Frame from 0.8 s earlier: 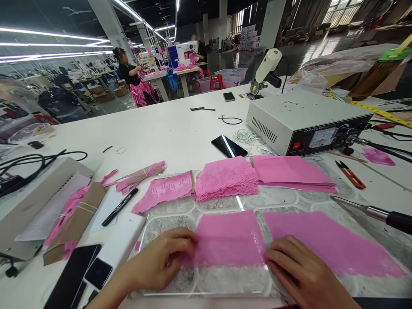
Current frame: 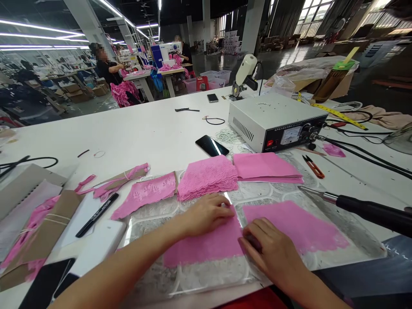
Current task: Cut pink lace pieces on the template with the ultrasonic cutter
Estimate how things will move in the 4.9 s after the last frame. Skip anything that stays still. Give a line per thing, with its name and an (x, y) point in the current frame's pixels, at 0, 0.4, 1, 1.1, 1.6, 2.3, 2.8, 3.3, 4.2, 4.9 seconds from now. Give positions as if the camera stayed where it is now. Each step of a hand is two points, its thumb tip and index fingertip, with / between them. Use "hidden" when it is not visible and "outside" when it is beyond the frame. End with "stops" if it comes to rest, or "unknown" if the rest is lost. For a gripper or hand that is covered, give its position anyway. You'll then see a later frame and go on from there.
pink lace piece: (205, 242) (206, 239) (204, 239) (204, 239) (206, 238) (215, 239) (217, 239) (217, 225) stops
left hand: (230, 218)/(234, 219) (236, 220)/(236, 224) (230, 233)/(243, 228) (234, 232)/(238, 230) (233, 223)/(233, 228) (232, 217)/(234, 224) (230, 215)/(234, 221) (239, 216)/(252, 218) (260, 235)/(260, 241) (260, 236)/(275, 237)
right hand: (244, 233)/(247, 241) (246, 233)/(246, 244) (244, 229)/(246, 241) (245, 230)/(246, 241) (247, 234)/(249, 245) (246, 234)/(243, 239) (248, 237)/(244, 241) (307, 223)/(296, 218) (334, 226)/(325, 221) (335, 222)/(331, 228)

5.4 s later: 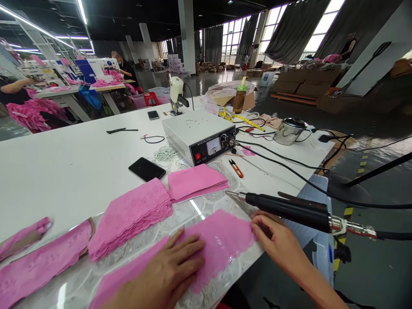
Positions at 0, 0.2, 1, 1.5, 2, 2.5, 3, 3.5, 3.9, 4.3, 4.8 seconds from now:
pink lace piece: (220, 241) (218, 244) (213, 252) (214, 249) (214, 252) (214, 252) (214, 252) (213, 253) (214, 253) (217, 250) (219, 242)
left hand: (193, 275)/(208, 265) (187, 272)/(199, 262) outside/(203, 289) outside/(204, 291) (178, 278)/(185, 272) (182, 251)/(183, 259) (177, 252)/(179, 263) (176, 253)/(179, 263) (175, 256)/(179, 266) (181, 259)/(187, 253) (188, 268)/(200, 250)
right hand: (252, 222)/(253, 231) (252, 225)/(249, 226) (184, 234)/(183, 239) (183, 235)/(180, 241) (182, 234)/(179, 240) (184, 234)/(177, 239) (185, 236)/(180, 244) (187, 234)/(182, 240) (187, 233)/(183, 240) (185, 221)/(174, 218) (260, 225)/(252, 226)

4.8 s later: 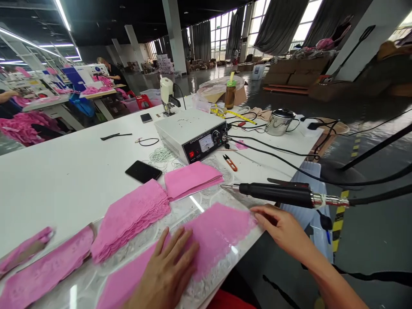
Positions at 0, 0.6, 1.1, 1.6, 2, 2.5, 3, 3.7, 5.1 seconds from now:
black ultrasonic cutter handpiece: (278, 194) (278, 194) (278, 194) (278, 194) (277, 197) (287, 187) (375, 219) (371, 223) (356, 230)
left hand: (188, 260)/(199, 243) (188, 260)/(200, 243) (188, 260)/(200, 243) (215, 242)/(229, 228) (233, 246)/(244, 226) (234, 248)/(246, 229) (239, 247)/(250, 225) (240, 250)/(250, 227) (215, 254)/(226, 236)
right hand: (254, 214)/(248, 216) (248, 213)/(249, 218) (248, 211)/(248, 213) (263, 209)/(262, 203) (267, 195)/(273, 179) (277, 177)/(276, 174) (361, 199)/(346, 194) (349, 208)/(334, 201) (356, 227)/(344, 214)

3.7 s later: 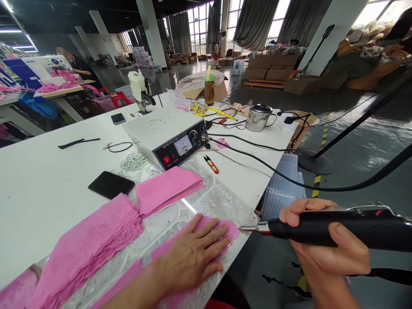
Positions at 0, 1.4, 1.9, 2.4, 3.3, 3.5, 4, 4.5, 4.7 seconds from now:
black ultrasonic cutter handpiece: (348, 229) (333, 241) (292, 273) outside outside outside outside outside outside
left hand: (222, 268)/(232, 239) (193, 281)/(206, 255) outside/(176, 302) outside/(179, 308) outside outside outside outside outside
right hand: (327, 217)/(312, 210) (335, 236)/(323, 222) unknown

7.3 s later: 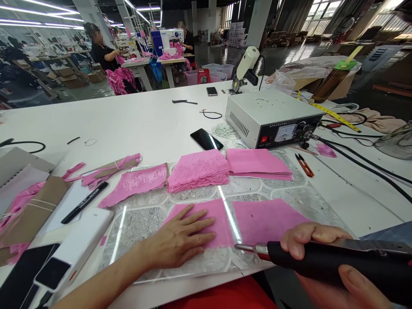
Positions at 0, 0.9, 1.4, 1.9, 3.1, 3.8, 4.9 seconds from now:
black ultrasonic cutter handpiece: (344, 263) (335, 260) (324, 255) (241, 230) (161, 254) (207, 210) (207, 190)
left hand: (202, 249)/(216, 237) (203, 252)/(214, 237) (196, 243)/(208, 231) (143, 246)/(164, 240) (148, 245)/(168, 239) (148, 249)/(165, 238) (168, 239)/(179, 227)
right hand: (345, 259)/(321, 242) (335, 257)/(312, 240) (330, 254)/(311, 238) (256, 229)/(246, 215) (157, 254)/(160, 233) (198, 204)/(198, 196) (200, 185)/(198, 178)

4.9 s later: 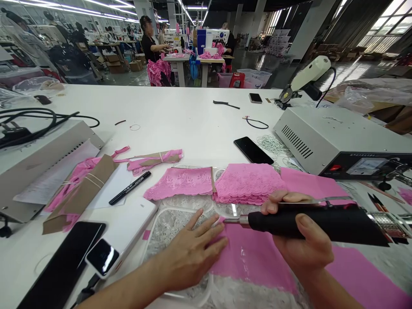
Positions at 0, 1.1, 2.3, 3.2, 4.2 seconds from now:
black ultrasonic cutter handpiece: (312, 223) (311, 221) outside outside outside
left hand: (216, 253)/(228, 243) (215, 255)/(227, 241) (268, 271)/(275, 259) (295, 283)/(295, 254) outside/(306, 294)
right hand: (298, 213)/(289, 201) (295, 212)/(286, 200) outside/(394, 221) (408, 238)/(396, 223) outside

